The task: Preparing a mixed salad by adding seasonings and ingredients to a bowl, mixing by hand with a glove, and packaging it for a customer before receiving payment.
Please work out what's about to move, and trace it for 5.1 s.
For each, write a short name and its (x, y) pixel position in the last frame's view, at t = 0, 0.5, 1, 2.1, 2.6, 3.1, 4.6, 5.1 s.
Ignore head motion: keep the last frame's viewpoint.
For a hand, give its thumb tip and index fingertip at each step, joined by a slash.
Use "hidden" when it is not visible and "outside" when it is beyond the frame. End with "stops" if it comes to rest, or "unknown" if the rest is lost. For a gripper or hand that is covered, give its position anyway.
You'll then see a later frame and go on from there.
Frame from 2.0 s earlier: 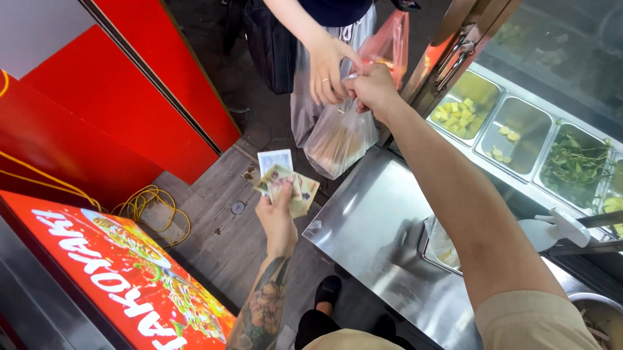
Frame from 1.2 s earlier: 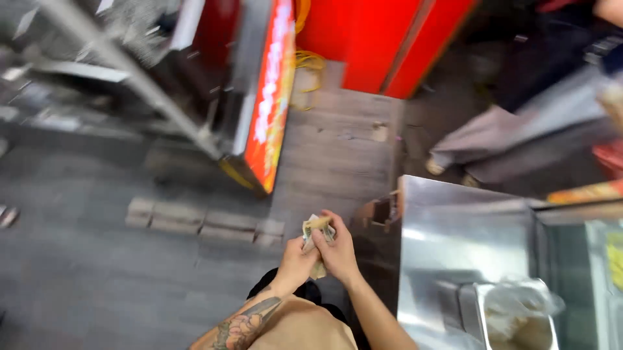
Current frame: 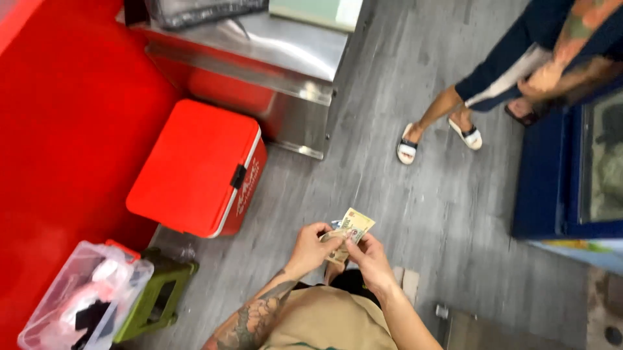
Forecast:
banknotes: (350, 231) (335, 28) outside hidden hidden hidden hidden hidden
left hand: (340, 242)/(336, 241) (326, 10)/(318, 15) outside outside (277, 246)/(267, 254) outside outside outside
right hand: (347, 237)/(342, 232) (338, 32)/(339, 32) outside unknown

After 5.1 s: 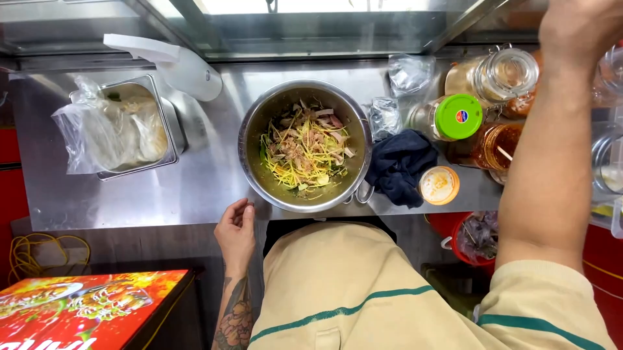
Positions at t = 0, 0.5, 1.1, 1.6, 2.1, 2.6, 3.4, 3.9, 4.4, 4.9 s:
steel mixing bowl of salad: (305, 147) (305, 147) (321, 161) (352, 166) (395, 165) (398, 162) (394, 167) (398, 169) (276, 172) (250, 175)
small plastic chili spoon: (505, 154) (505, 154) (506, 155) (506, 156) (518, 161) (517, 162) (434, 169) (484, 165) (523, 162) (503, 170)
left hand: (249, 206)/(246, 199) (265, 203)/(257, 189) (287, 213)/(282, 190) (300, 231)/(306, 207) (340, 209)/(348, 203) (348, 203)/(355, 192) (344, 209)/(347, 196) (340, 212)/(347, 200) (250, 228)/(253, 209) (77, 144)/(30, 146)

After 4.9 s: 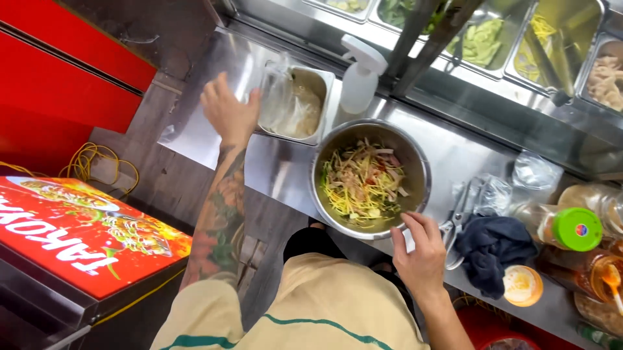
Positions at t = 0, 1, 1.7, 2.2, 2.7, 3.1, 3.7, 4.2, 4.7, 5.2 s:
steel mixing bowl of salad: (371, 179) (371, 179) (371, 179) (371, 179) (379, 186) (389, 196) (390, 193) (398, 192) (397, 196) (407, 194)
clear disposable glove: (277, 97) (356, 134) (324, 113) (384, 152) hidden hidden hidden hidden hidden hidden
left hand: (256, 91)/(228, 76) (380, 180)/(380, 178) (358, 184)/(355, 184) (397, 235)/(396, 232) (329, 214)/(327, 194) (335, 213)/(337, 193) (337, 207)/(341, 193) (350, 209)/(352, 194) (346, 212)/(348, 198) (354, 210)/(355, 198)
right hand: (395, 229)/(405, 215) (373, 149)/(353, 122) (350, 99)/(292, 84) (411, 126)/(373, 90) (343, 217)/(336, 174) (354, 208)/(342, 193) (379, 224)/(369, 189) (365, 188)/(368, 182) (371, 217)/(396, 191) (377, 216)/(361, 194)

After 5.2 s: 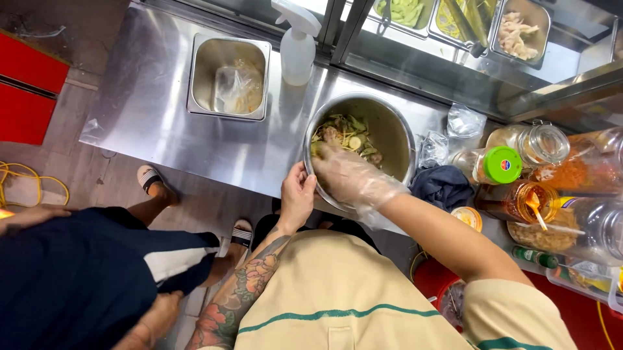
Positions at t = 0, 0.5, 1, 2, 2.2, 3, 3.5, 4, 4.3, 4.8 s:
right hand: (335, 177)/(317, 158) (341, 156)/(338, 148) (338, 198)/(347, 151) (324, 166)/(335, 141) (334, 171)/(329, 135) (338, 187)/(326, 162) (327, 144)/(330, 137) (327, 186)/(347, 144) (328, 145)/(335, 134) (341, 165)/(323, 146)

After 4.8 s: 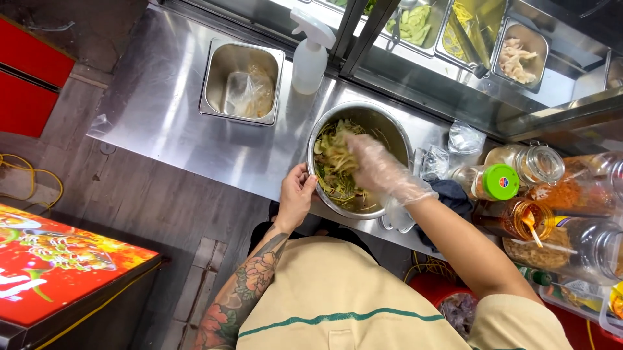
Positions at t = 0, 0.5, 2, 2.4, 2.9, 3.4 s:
right hand: (350, 169)/(333, 150) (332, 171)/(333, 147) (335, 193)/(356, 148) (350, 165)/(355, 143) (327, 189)/(347, 151) (336, 185)/(328, 171)

